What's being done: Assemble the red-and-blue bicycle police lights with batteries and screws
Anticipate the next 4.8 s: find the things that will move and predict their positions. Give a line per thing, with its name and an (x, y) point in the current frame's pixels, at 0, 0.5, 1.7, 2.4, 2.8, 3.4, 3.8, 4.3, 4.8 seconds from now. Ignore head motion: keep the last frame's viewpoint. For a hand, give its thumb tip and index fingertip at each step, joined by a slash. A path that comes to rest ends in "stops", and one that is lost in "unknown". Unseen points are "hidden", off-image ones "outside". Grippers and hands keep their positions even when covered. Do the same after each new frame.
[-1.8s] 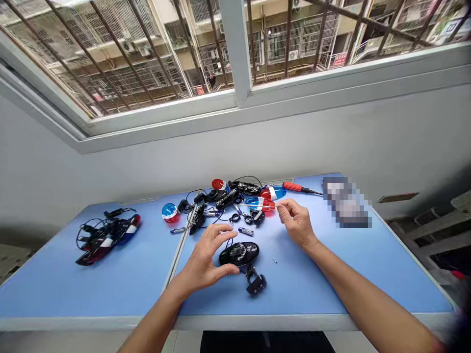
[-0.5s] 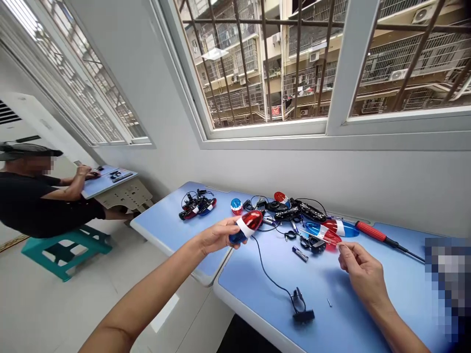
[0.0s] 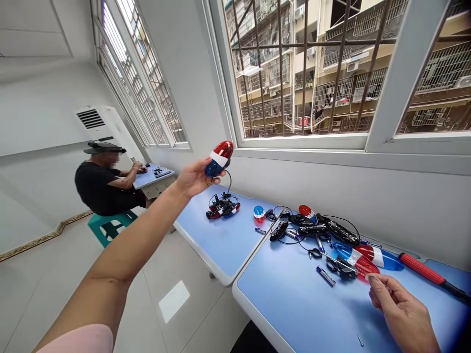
assembled red-and-blue bicycle light: (219, 159) (225, 177) (241, 215) stops
small clear-and-red screwdriver: (363, 275) (359, 273) hidden (425, 325) (408, 314) (422, 328) stops
blue AA battery: (261, 231) (261, 231) (261, 233) (283, 259) (312, 283) (310, 284) (309, 285) (341, 286) (377, 287)
black oval light base with wired switch: (279, 228) (279, 228) (279, 228) (279, 228) (279, 228) (280, 228) (276, 213) (320, 246) (310, 296)
left hand: (214, 159)/(224, 159) (226, 175)/(228, 177) (260, 232)/(265, 230) (282, 261)/(287, 260) (313, 291)/(315, 280) (280, 236)/(277, 226) (276, 219)/(275, 211) (313, 254)/(320, 239) (298, 301)/(310, 292)

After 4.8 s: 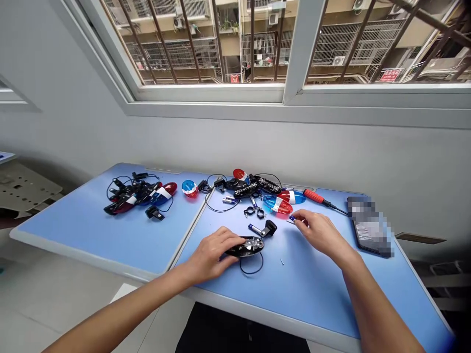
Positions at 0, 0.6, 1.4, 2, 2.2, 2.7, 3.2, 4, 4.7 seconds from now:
blue AA battery: (292, 218) hidden hidden (321, 202) (291, 211) (272, 223) (269, 231) (254, 248) (250, 248)
black oval light base with wired switch: (246, 247) (230, 241) (241, 243) (247, 246) (253, 249) (253, 245) (254, 245) (248, 242) (249, 241)
left hand: (236, 256)/(246, 243) (225, 250)/(230, 235) (229, 248)/(242, 240) (246, 258)/(252, 235) (252, 264)/(260, 232) (244, 265)/(253, 233) (246, 258)/(251, 238) stops
right hand: (296, 220)/(289, 219) (271, 236)/(266, 221) (308, 206)/(313, 207) (317, 203)/(310, 202) (290, 217)/(287, 206) (270, 229)/(268, 220) (266, 233)/(266, 233) (257, 245)/(258, 246) (261, 244)/(255, 245)

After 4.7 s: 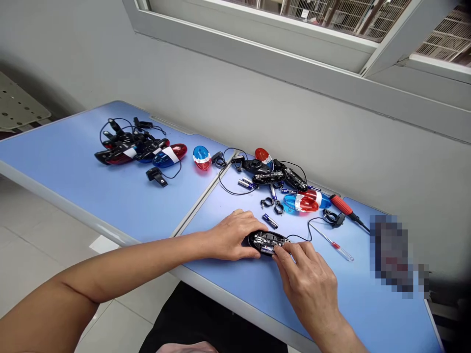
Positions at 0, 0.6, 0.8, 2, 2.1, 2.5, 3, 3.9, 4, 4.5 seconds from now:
blue AA battery: (270, 222) (270, 222) (270, 222) (270, 222) (270, 222) (270, 222) (271, 215) (271, 236) (270, 237) (272, 248)
black oval light base with wired switch: (269, 243) (270, 244) (268, 243) (270, 244) (269, 246) (272, 247) (270, 246) (271, 249) (270, 249) (273, 257)
left hand: (261, 258)/(268, 235) (262, 256)/(267, 236) (262, 255)/(267, 234) (257, 249)/(270, 233) (257, 249)/(269, 234) (259, 252)/(272, 236) (259, 254)/(268, 232) (264, 255)/(271, 237) (266, 258)/(270, 237) (267, 261)/(272, 240)
right hand: (284, 252)/(275, 250) (281, 254)/(280, 262) (281, 252)/(278, 260) (342, 230)/(336, 233) (341, 233)/(334, 235) (306, 230)/(301, 228) (276, 220)/(271, 215) (277, 238)/(268, 228) (277, 238)/(268, 228) (279, 247)/(267, 239)

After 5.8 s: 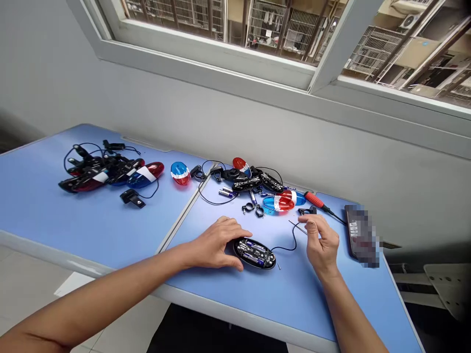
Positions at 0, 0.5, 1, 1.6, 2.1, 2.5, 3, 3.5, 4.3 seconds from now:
black oval light base with wired switch: (254, 253) (257, 257) (257, 257) (257, 257) (257, 257) (257, 257) (252, 262) (261, 250) (261, 243)
red, white and blue light cover: (278, 204) (278, 204) (278, 204) (279, 208) (273, 228) (259, 248) (254, 249) (266, 239) (265, 234)
left hand: (246, 275)/(252, 239) (242, 229)/(243, 231) (254, 212)/(258, 211) (272, 206)/(273, 210) (268, 214)/(264, 213) (246, 252)/(253, 234) (238, 257)/(248, 237) (254, 253)/(264, 223) (253, 246)/(257, 218)
right hand: (309, 220)/(299, 221) (314, 217)/(311, 226) (310, 217)/(307, 221) (304, 222)/(304, 211) (282, 243)/(289, 220) (268, 261)/(269, 240) (264, 262)/(263, 246) (273, 247)/(270, 234) (272, 243)/(267, 227)

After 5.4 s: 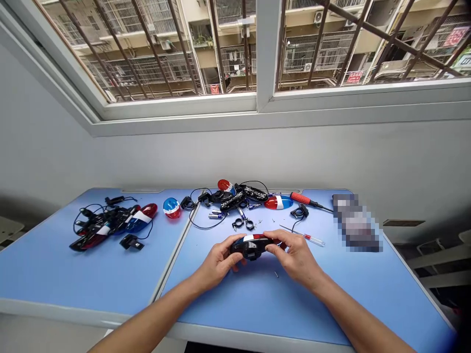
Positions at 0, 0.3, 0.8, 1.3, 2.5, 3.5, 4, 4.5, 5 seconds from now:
small clear-and-red screwdriver: (307, 236) (307, 236) (307, 236) (307, 236) (307, 236) (305, 238) (312, 227) (315, 229) (280, 235)
black oval light base with wired switch: (252, 249) (249, 251) (250, 259) (252, 259) (251, 260) (249, 261) (252, 262) (255, 263) (252, 256)
small metal screw: (277, 274) (277, 274) (277, 274) hidden (266, 252) hidden hidden hidden hidden
left hand: (244, 253)/(248, 238) (242, 256)/(245, 235) (248, 268)/(251, 247) (250, 279)/(253, 244) (247, 271)/(254, 252) (247, 269)/(254, 252) unknown
right hand: (268, 244)/(260, 237) (265, 245)/(257, 235) (282, 249)/(281, 252) (285, 267)/(279, 277) (272, 247)/(268, 253) (318, 242)/(314, 243) (297, 222)/(304, 220) (312, 222)/(310, 214) (289, 231)/(286, 225)

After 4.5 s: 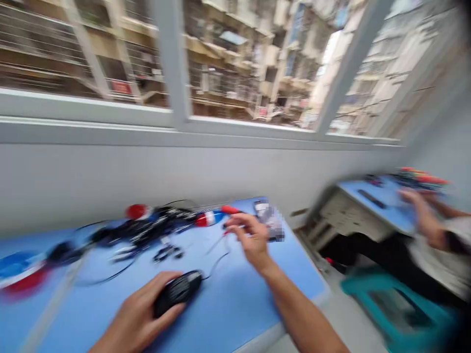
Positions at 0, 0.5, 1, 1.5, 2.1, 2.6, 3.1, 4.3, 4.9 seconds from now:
small clear-and-red screwdriver: (225, 233) (202, 249) (199, 253) (200, 251) (198, 253) (195, 258) (200, 257) stops
right hand: (224, 228)/(225, 221) (208, 242)/(203, 238) (206, 245)/(200, 242) (207, 244)/(200, 241) (203, 249)/(196, 244) (206, 255)/(190, 250) (206, 249)/(197, 252) (207, 246)/(196, 236) (206, 247)/(198, 240)

